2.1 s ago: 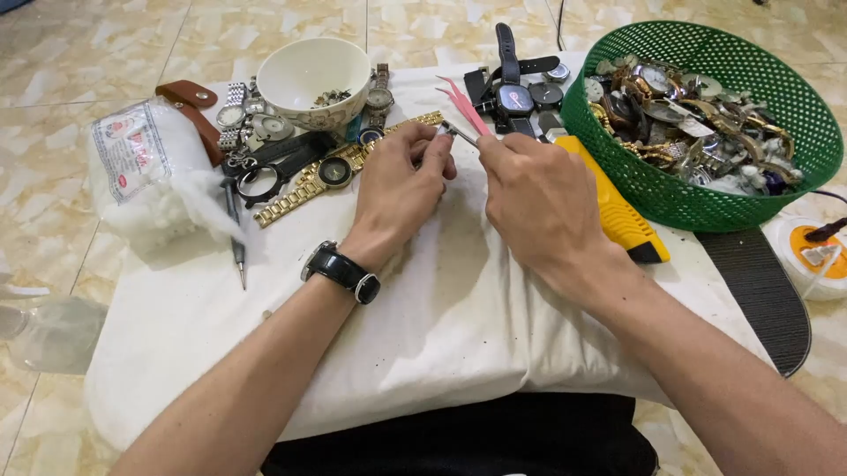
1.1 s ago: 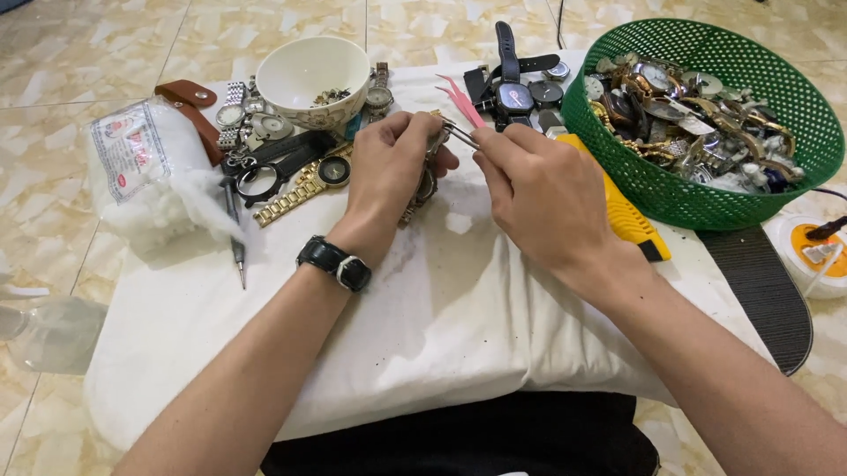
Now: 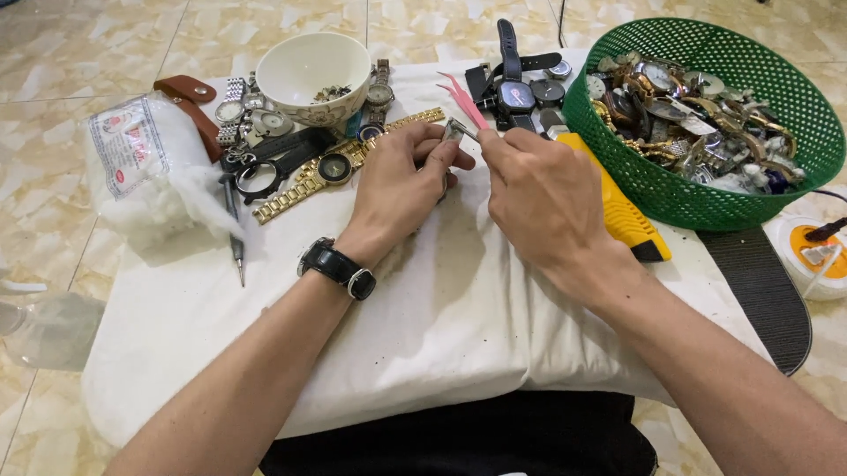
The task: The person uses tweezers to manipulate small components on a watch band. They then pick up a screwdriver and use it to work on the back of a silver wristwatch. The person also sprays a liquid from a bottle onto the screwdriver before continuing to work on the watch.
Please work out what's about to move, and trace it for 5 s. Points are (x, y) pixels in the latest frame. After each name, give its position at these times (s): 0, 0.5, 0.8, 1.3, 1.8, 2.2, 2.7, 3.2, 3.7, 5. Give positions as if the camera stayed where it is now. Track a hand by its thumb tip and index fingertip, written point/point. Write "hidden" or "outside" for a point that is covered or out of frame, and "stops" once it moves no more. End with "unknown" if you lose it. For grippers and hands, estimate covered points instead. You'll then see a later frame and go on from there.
right hand: (495, 162)/(481, 138) (505, 167)/(493, 165) (491, 165)/(480, 149) (496, 171)/(485, 154) (505, 175)/(496, 165) (502, 175)/(495, 168) (501, 184)/(495, 169) (492, 174)/(484, 160) (499, 177)/(495, 167) (502, 177)/(496, 167)

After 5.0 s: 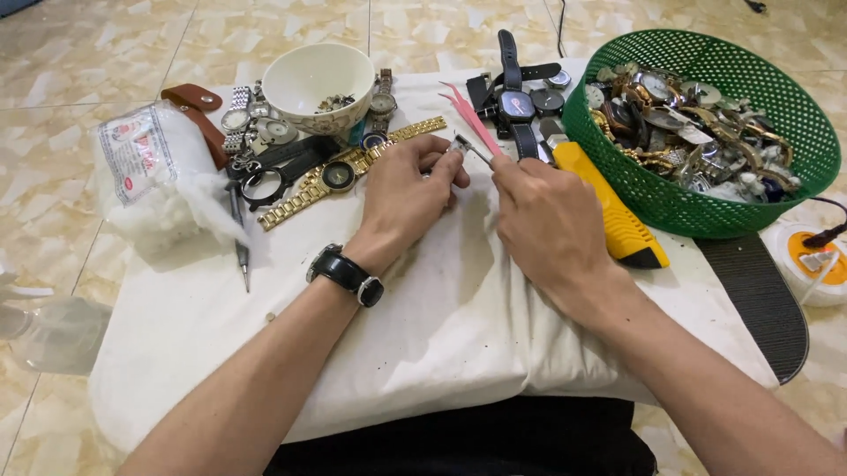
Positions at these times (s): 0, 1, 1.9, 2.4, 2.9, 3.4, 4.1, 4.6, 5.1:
left hand: (458, 156)/(460, 159) (461, 155)/(464, 163) (464, 157)/(465, 165) (456, 152)/(460, 156) (460, 158)/(461, 162) (452, 150)/(454, 154) (449, 149)/(450, 153) (442, 148)/(443, 153) (445, 153)/(445, 162)
right hand: (503, 184)/(497, 174) (497, 175)/(492, 164) (498, 178)/(494, 162) (502, 181)/(494, 163) (496, 175)/(489, 161) (495, 167)/(489, 158) (490, 167)/(484, 156) stops

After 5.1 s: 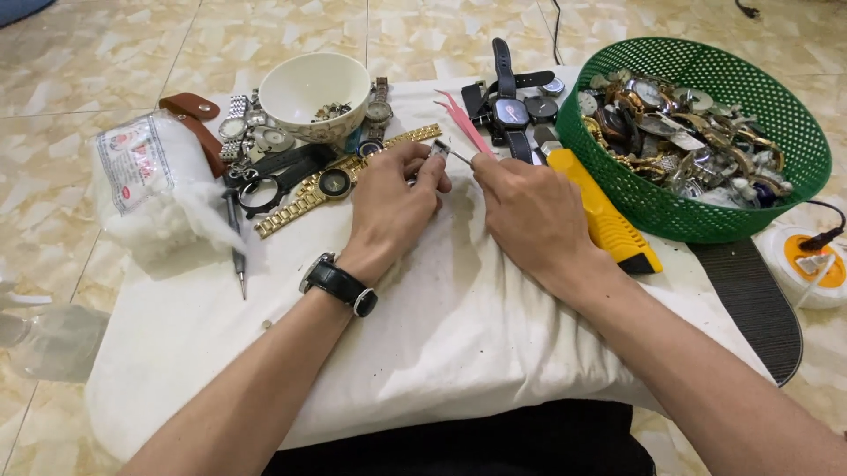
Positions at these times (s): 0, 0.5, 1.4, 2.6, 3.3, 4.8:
silver metal-band wristwatch: (435, 155) (443, 161) (443, 155) (432, 204) (442, 153) (439, 152)
left hand: (440, 161)/(441, 169) (451, 166)/(451, 174) (448, 158)/(446, 165) (452, 152)/(459, 168) (442, 155)/(440, 178) (442, 156)/(442, 174)

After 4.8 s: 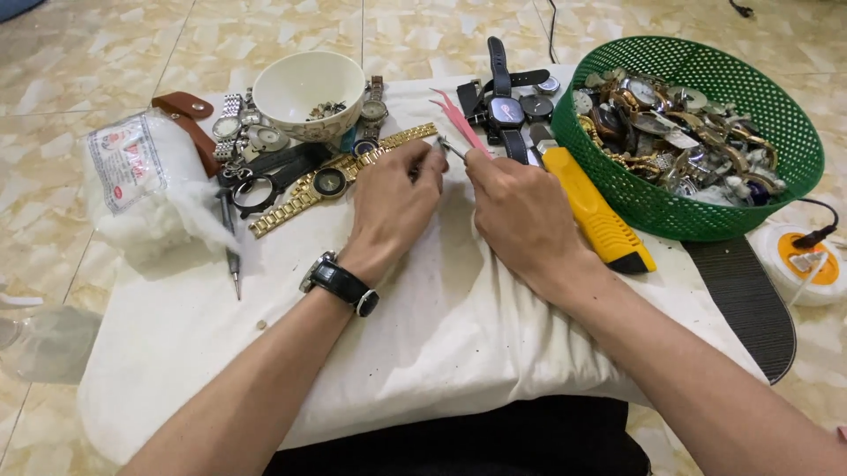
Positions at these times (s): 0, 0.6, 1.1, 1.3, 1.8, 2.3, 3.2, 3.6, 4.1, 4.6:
left hand: (437, 154)/(437, 172) (445, 156)/(441, 173) (436, 150)/(437, 171) (434, 146)/(443, 157) (429, 140)/(446, 148) (443, 148)/(454, 160) (435, 149)/(446, 166) stops

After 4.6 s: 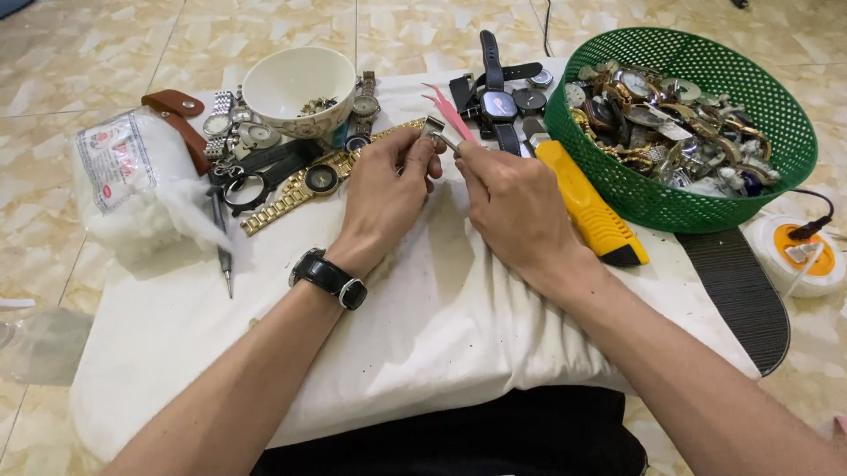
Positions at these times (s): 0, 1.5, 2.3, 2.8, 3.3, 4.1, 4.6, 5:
left hand: (428, 140)/(439, 156) (434, 145)/(446, 139) (423, 137)/(436, 155) stops
right hand: (465, 166)/(464, 157) (468, 155)/(465, 134) (466, 156)/(463, 136) (466, 156)/(463, 140) (460, 159)/(457, 149) (462, 155)/(459, 141) (461, 156)/(462, 149) (462, 160)/(459, 148)

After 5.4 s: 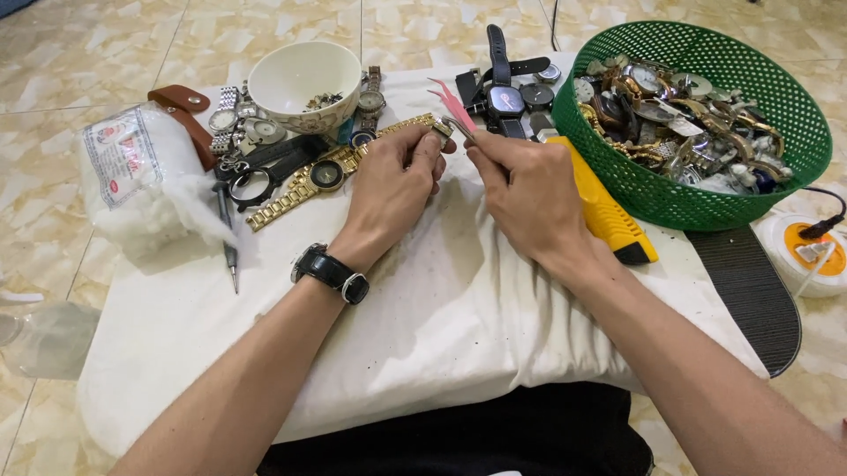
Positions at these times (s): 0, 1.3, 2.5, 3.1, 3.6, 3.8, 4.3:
silver metal-band wristwatch: (439, 134) (418, 131) (415, 125) (366, 137) (391, 155) (401, 163) (424, 180)
steel tweezers: (466, 134) (465, 143) (463, 159) (470, 150) (486, 130) (476, 146) (482, 144)
left hand: (436, 137)/(449, 155) (440, 129)/(439, 119) (424, 125)/(422, 124) (382, 119)/(368, 110) (451, 151)/(442, 126) (457, 138)/(449, 132) (416, 133)/(425, 127)
right hand: (472, 151)/(467, 134) (467, 156)/(465, 141) (472, 172)/(481, 174) (472, 161)/(473, 139) (492, 137)/(491, 125) (479, 152)/(481, 140) (484, 152)/(487, 140)

